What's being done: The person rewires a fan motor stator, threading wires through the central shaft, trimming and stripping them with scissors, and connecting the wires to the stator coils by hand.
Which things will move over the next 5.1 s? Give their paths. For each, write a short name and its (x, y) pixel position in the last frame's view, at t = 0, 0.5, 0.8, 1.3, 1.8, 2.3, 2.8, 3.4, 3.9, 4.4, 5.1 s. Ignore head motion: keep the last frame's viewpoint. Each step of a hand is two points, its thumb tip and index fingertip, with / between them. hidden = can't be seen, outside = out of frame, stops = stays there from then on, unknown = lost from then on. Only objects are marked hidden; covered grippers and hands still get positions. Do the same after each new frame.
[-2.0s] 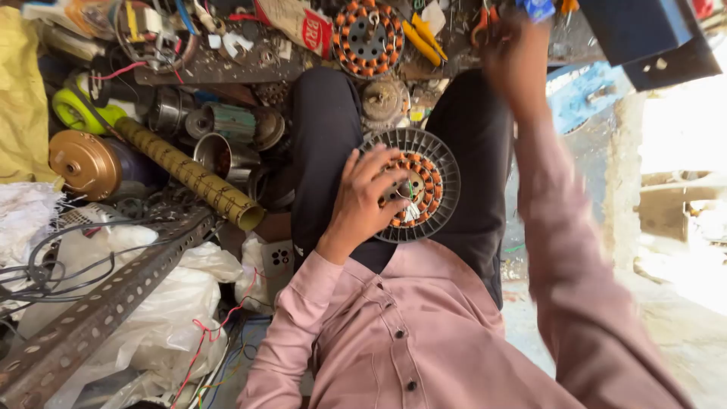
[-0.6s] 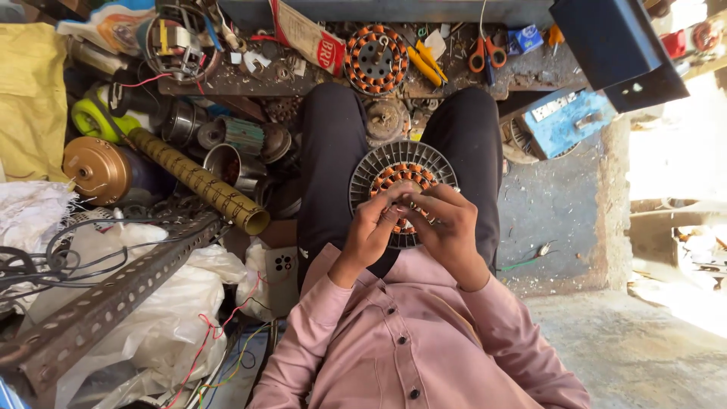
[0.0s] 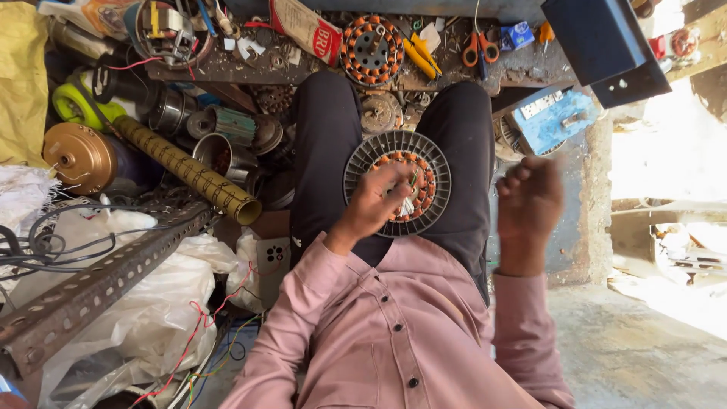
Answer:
copper-wound stator with lead wires and white sleeving: (402, 186) (416, 126) outside outside outside outside hidden hidden hidden hidden hidden
copper-wound stator with blue-grey core: (371, 50) (371, 50) (371, 50) (371, 50) (382, 51) (409, 103) (391, 178) (398, 180) (393, 184) (402, 171) (402, 171)
bunch of red, green and orange wires: (211, 324) (211, 324) (211, 324) (211, 324) (211, 324) (211, 324) (211, 324) (211, 324) (211, 324) (211, 324) (206, 358)
left hand: (411, 189)/(418, 182) (416, 99)/(416, 88) outside outside (397, 39)/(392, 23) (421, 98)/(419, 82) (403, 188)/(398, 174) (404, 203)/(395, 175) (402, 194)/(405, 180) (329, 195)/(325, 189) (417, 324)/(414, 310)
right hand: (563, 161)/(534, 165) (542, 184)/(511, 177) (550, 187)/(518, 181) (545, 192)/(516, 189) (556, 205)/(528, 202) (551, 191)/(526, 187) (505, 190)/(486, 190) (436, 188)/(430, 174) (422, 197)/(418, 188) (448, 160)/(460, 164) (256, 302)/(252, 289)

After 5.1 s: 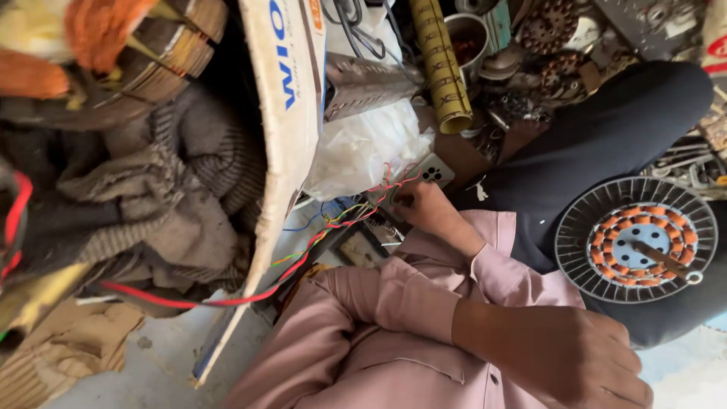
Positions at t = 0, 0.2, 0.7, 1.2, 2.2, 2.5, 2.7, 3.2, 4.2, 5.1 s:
bunch of red, green and orange wires: (352, 218) (360, 216) (457, 214) (541, 265) (618, 351) (595, 323) (592, 300) (620, 291) (517, 256) (531, 245)
left hand: outside/(623, 404) outside (578, 265)/(582, 244) (601, 308)/(590, 297) (609, 359)/(600, 347) (589, 297)/(577, 306) (612, 297)/(607, 281) (598, 279)/(587, 274) (530, 268)/(505, 256) (554, 261)/(539, 252)
right hand: (396, 210)/(400, 198) (397, 231)/(396, 209) (480, 252)/(479, 245) (605, 318)/(605, 326) (620, 375)/(599, 392) (593, 361)/(561, 370) (594, 336)/(581, 335) (563, 335)/(560, 336) (639, 396)/(631, 389) (590, 273)/(591, 270)

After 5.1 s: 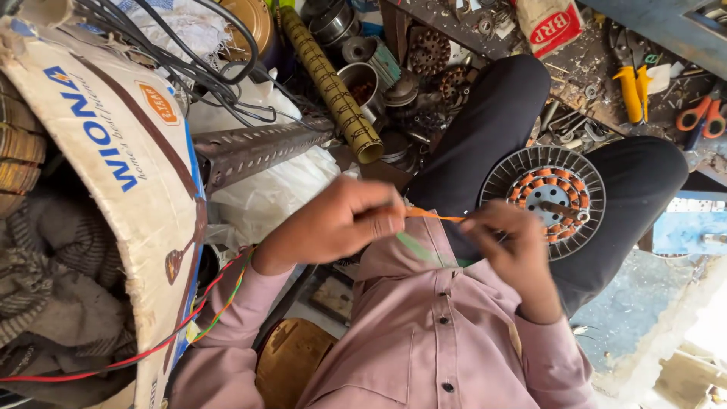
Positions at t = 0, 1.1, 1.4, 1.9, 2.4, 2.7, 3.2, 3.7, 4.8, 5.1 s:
bunch of red, green and orange wires: (363, 218) (366, 212) (408, 226) (430, 223) (399, 229) (383, 228) (375, 231) (351, 170) (360, 165) (360, 167)
left hand: (405, 225)/(397, 223) (398, 200)/(402, 204) (433, 238)/(426, 228) (448, 240)/(439, 228) (425, 255)/(421, 224) (407, 250)/(404, 220) (402, 256)/(394, 227) (368, 183)/(357, 171) (378, 178)/(366, 176) (375, 174)/(379, 169)
right hand: (470, 228)/(469, 224) (392, 232)/(385, 225) (454, 235)/(454, 242) (491, 237)/(490, 240) (570, 262)/(568, 261) (572, 271)/(575, 273) (594, 277)/(596, 281) (635, 298)/(634, 294) (435, 241)/(436, 236) (468, 243)/(465, 242)

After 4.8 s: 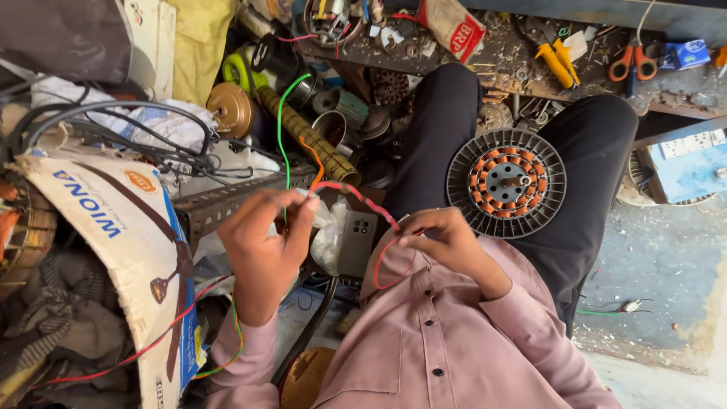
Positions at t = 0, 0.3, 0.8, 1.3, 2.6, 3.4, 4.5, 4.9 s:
bunch of red, green and orange wires: (307, 193) (303, 195) (397, 229) (399, 230) (393, 220) (421, 239) (423, 233) (428, 241)
left hand: (310, 197)/(300, 199) (302, 194)/(301, 189) (422, 237)/(415, 231) (420, 240)/(419, 236) (392, 237)/(389, 227) (426, 254)/(426, 250) (434, 246)/(433, 240) (427, 262)/(430, 255)
right hand: (403, 243)/(403, 238) (432, 236)/(429, 236) (429, 251)/(424, 241) (433, 255)/(433, 251) (504, 227)/(511, 224) (462, 251)/(463, 242) (456, 227)/(444, 228) (495, 204)/(478, 202)

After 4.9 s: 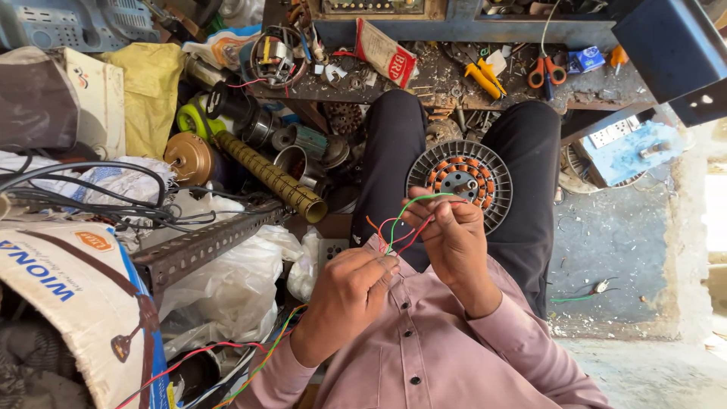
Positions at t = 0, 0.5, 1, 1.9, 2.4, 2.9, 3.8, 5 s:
bunch of red, green and orange wires: (390, 250) (378, 251) (406, 243) (411, 235) (437, 233) (413, 225) (401, 212) (411, 215)
left hand: (390, 271)/(393, 263) (380, 281)/(373, 281) (422, 238)/(422, 242) (426, 240)/(429, 234) (451, 239)/(452, 236) (417, 223)/(424, 227) (407, 209)/(410, 213) (418, 212)/(423, 218)
right hand: (446, 205)/(430, 205) (469, 184)/(455, 188) (462, 211)/(454, 216) (437, 245)/(440, 231) (458, 232)/(466, 226) (530, 98)/(537, 99) (515, 78)/(527, 65) (523, 87)/(531, 70)

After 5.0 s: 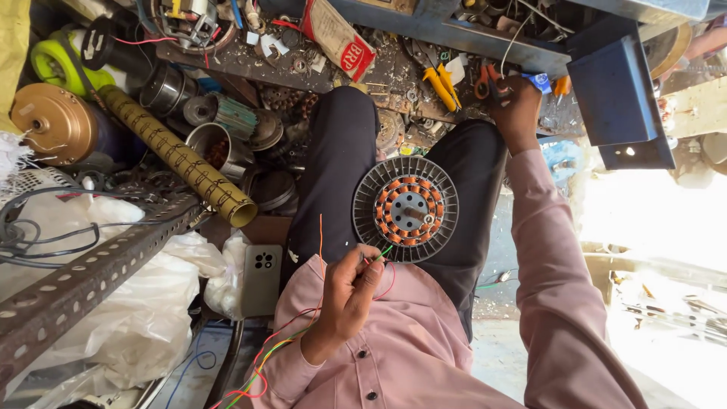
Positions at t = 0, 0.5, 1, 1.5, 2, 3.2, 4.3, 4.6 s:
bunch of red, green and orange wires: (369, 262) (367, 263) (347, 258) (346, 283) (344, 304) (354, 306) (366, 299) (368, 300)
orange-handled scissors: (486, 77) (486, 77) (482, 84) (469, 292) (411, 307) (418, 310) (408, 308) (414, 313)
small blue-handled tool: hidden (491, 107) (462, 88) stops
left hand: (378, 261)/(381, 266) (376, 262)/(378, 267) (352, 256)/(357, 257) (380, 265)/(388, 257) (399, 295)/(400, 277) (390, 289)/(397, 286) (394, 287)/(398, 288) (393, 285)/(398, 294)
right hand: (487, 97)/(497, 81) (488, 109)/(491, 101) (475, 90)/(488, 78) (465, 306)/(472, 284) (410, 334)/(410, 300) (419, 332)/(422, 303) (409, 333)/(414, 302) (417, 339)/(421, 305)

